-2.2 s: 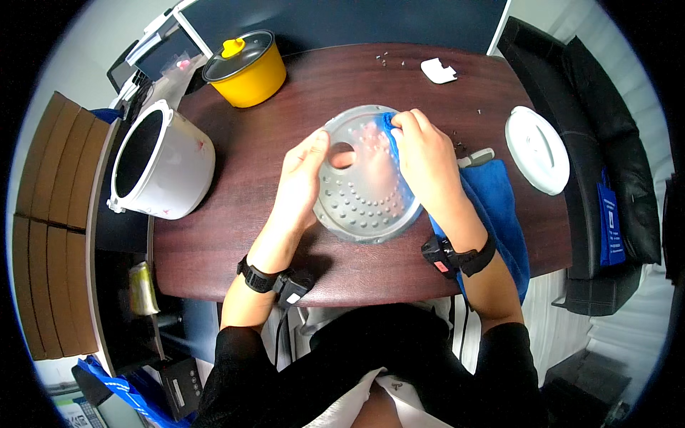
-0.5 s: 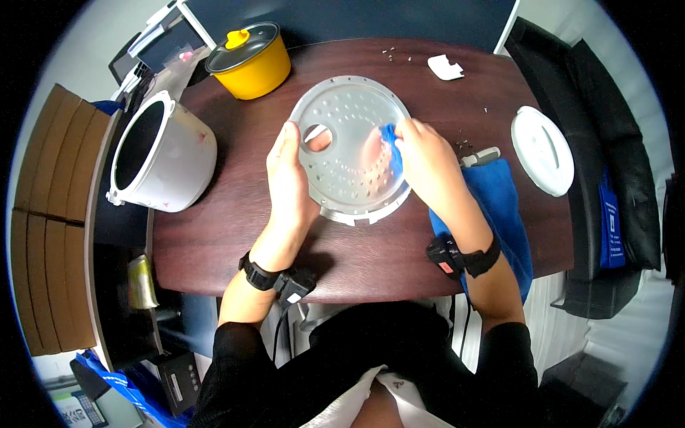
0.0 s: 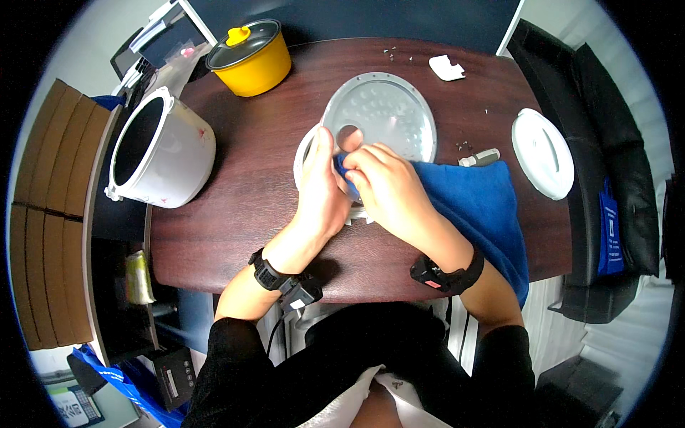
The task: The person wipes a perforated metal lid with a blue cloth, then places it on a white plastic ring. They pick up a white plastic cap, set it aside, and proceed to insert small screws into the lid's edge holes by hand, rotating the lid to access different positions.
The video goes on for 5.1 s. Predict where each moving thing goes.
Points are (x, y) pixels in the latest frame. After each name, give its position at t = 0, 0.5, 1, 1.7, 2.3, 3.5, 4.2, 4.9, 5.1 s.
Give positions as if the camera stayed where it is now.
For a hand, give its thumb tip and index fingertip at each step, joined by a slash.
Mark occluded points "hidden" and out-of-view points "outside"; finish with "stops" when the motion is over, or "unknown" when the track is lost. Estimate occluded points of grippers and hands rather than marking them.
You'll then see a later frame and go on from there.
perforated metal lid: (378, 131) (394, 133) (413, 117) (416, 118) (396, 138) (358, 121) (385, 127) (366, 138) (377, 153)
blue cloth: (473, 209) (479, 211) (491, 212) (494, 211) (494, 212) (477, 212) (478, 210) (502, 205) (504, 205)
left hand: (315, 130)/(348, 127) (352, 144)/(366, 121) (381, 160)/(378, 120) (374, 157)/(379, 122) (357, 148)/(372, 118) (289, 126)/(309, 109) (322, 134)/(340, 113) (296, 115)/(321, 105) (318, 122)/(341, 107)
right hand: (351, 175)/(353, 169) (369, 157)/(370, 147) (392, 135)/(392, 128) (394, 142)/(395, 133) (400, 144)/(402, 135) (358, 182)/(358, 174) (359, 180)/(356, 172) (435, 111)/(435, 104) (437, 109)/(438, 104)

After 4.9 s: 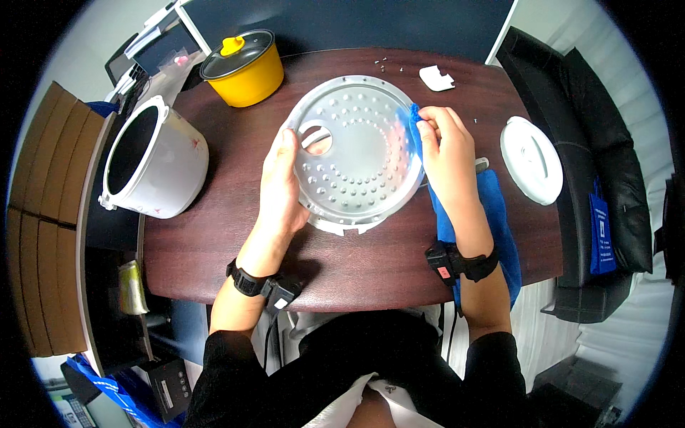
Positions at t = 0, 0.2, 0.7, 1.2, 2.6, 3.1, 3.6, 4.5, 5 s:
perforated metal lid: (354, 150) (365, 164) (383, 177) (398, 179) (372, 118) (406, 130) (374, 123) (359, 145) (322, 121)
blue cloth: (489, 212) (491, 212) (504, 219) (509, 223) (464, 218) (476, 220) (471, 219) (497, 222) (478, 219)
left hand: (285, 128)/(310, 117) (307, 134)/(330, 119) (381, 142)/(391, 126) (397, 170)/(416, 120) (298, 136)/(343, 124) (327, 161)/(370, 150) (293, 130)/(329, 119) (290, 126)/(312, 112) (245, 132)/(275, 111)
right hand: (422, 121)/(422, 115) (424, 119)/(425, 115) (427, 117)/(429, 107) (445, 111)/(449, 102) (340, 191)/(339, 179) (358, 171)/(358, 158) (343, 202)/(338, 188) (426, 113)/(427, 108) (347, 180)/(347, 174)

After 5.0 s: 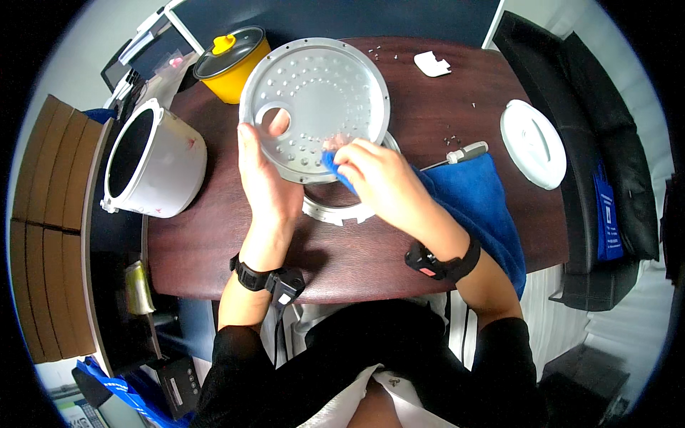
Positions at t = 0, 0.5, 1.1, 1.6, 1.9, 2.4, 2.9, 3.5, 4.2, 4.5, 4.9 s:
perforated metal lid: (315, 110) (313, 107) (331, 111) (358, 119) (349, 113) (332, 100) (334, 119) (366, 161) (379, 138) (365, 165) (315, 119)
blue cloth: (478, 203) (481, 199) (442, 177) (447, 176) (441, 170) (440, 170) (441, 179) (491, 201) (478, 200) (492, 202) (481, 199)
left hand: (237, 126)/(267, 104) (237, 124)/(268, 103) (263, 118)/(248, 93) (295, 177)/(308, 106) (293, 147)/(308, 144) (263, 120)/(292, 152) (306, 138)/(307, 120) (348, 196)/(361, 171) (354, 198)/(372, 153) (348, 201)/(362, 146) (296, 160)/(298, 128)
right hand: (342, 168)/(342, 162) (367, 147)/(369, 140) (420, 101)/(409, 96) (442, 91)/(426, 85) (434, 95)/(424, 90) (426, 95)/(415, 91) (414, 102)/(409, 97) (410, 111)/(409, 101) (358, 177)/(349, 158) (410, 111)/(408, 103) (390, 129)/(390, 127)

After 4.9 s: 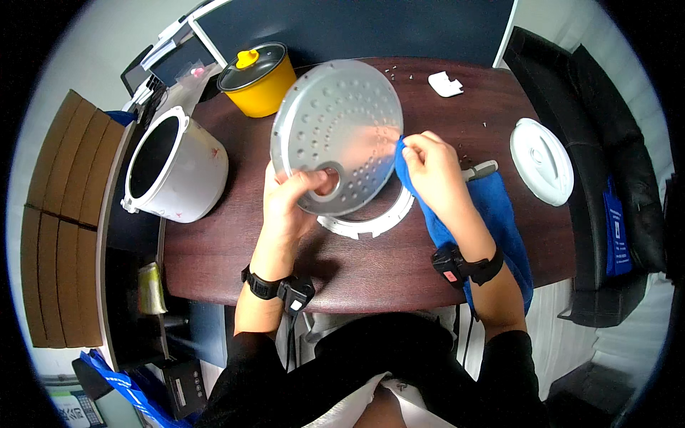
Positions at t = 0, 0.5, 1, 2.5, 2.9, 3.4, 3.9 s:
perforated metal lid: (337, 137) (341, 137) (406, 146) (296, 116) (299, 120) (309, 126) (354, 154)
blue cloth: (490, 216) (478, 221) (488, 223) (478, 191) (536, 209) (523, 176) (523, 176)
left hand: (319, 175)/(321, 145) (303, 143)/(324, 132) (387, 220)/(391, 149) (272, 139)/(267, 121) (280, 143)/(275, 121) (288, 154)/(287, 132) (329, 187)/(337, 162)
right hand: (406, 148)/(406, 147) (353, 210)/(353, 205) (379, 178)/(377, 167) (506, 124)/(504, 114) (612, 140)/(610, 133) (578, 121)/(576, 125) (402, 106)/(413, 144)

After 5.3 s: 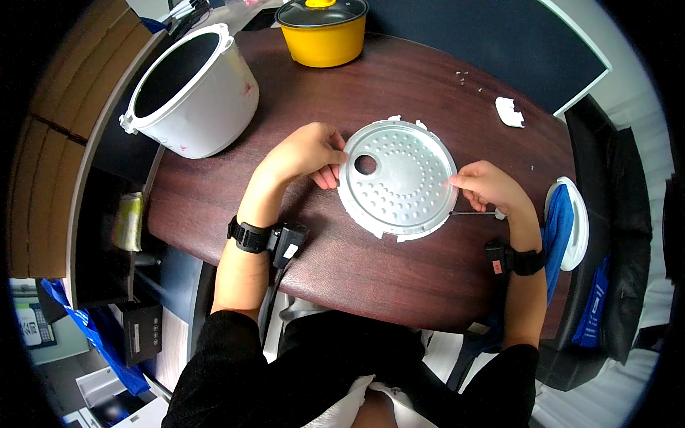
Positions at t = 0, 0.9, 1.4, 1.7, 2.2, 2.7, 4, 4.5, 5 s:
perforated metal lid: (398, 174) (398, 174) (398, 173) (398, 173) (397, 173) (396, 174) (394, 190) (385, 190) (396, 188)
white plastic ring: (397, 180) (397, 180) (397, 180) (397, 180) (397, 180) (396, 179) (391, 192) (388, 192) (394, 192)
left hand: (347, 156)/(343, 155) (345, 156)/(339, 154) (346, 159)/(342, 155) (351, 165)/(344, 159) (350, 168)/(343, 157) (362, 164)/(364, 132) (388, 178)/(393, 140) (375, 175)/(386, 144) (359, 152)/(370, 134)
right hand: (450, 178)/(458, 193) (449, 178)/(458, 192) (450, 185)/(462, 192) (452, 182)/(462, 189) (450, 185)/(460, 193) (447, 183)/(461, 196) (442, 166)/(461, 193) (513, 143)/(518, 166) (575, 216)/(578, 221)

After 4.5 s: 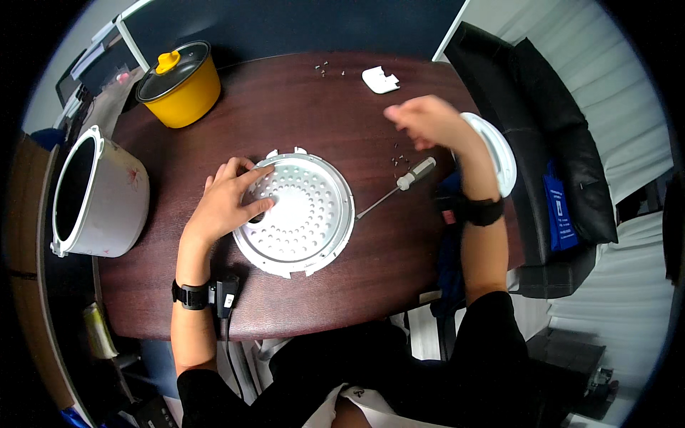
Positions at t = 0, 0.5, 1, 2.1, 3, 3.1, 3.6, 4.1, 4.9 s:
perforated metal lid: (294, 210) (289, 213) (283, 220) stops
white plastic cooker cover with handle: (490, 154) (487, 153) (525, 146) (297, 210) (283, 220) (285, 219) (286, 218) (285, 219) (285, 213)
left hand: (268, 206)/(268, 173) (248, 191)/(251, 171) (249, 194)/(252, 172) (244, 210)/(252, 178) (253, 191)/(251, 175) (257, 193)/(253, 177) (257, 192)/(254, 176) (255, 192)/(253, 174) (242, 172)/(247, 180)
right hand: (386, 113)/(404, 131) (492, 146)/(498, 149) (531, 133)/(535, 137) (315, 169)/(317, 185) (287, 192)/(300, 201) (289, 192)/(303, 200) (287, 193)/(310, 198) (284, 197)/(309, 201) (297, 195)/(310, 191)

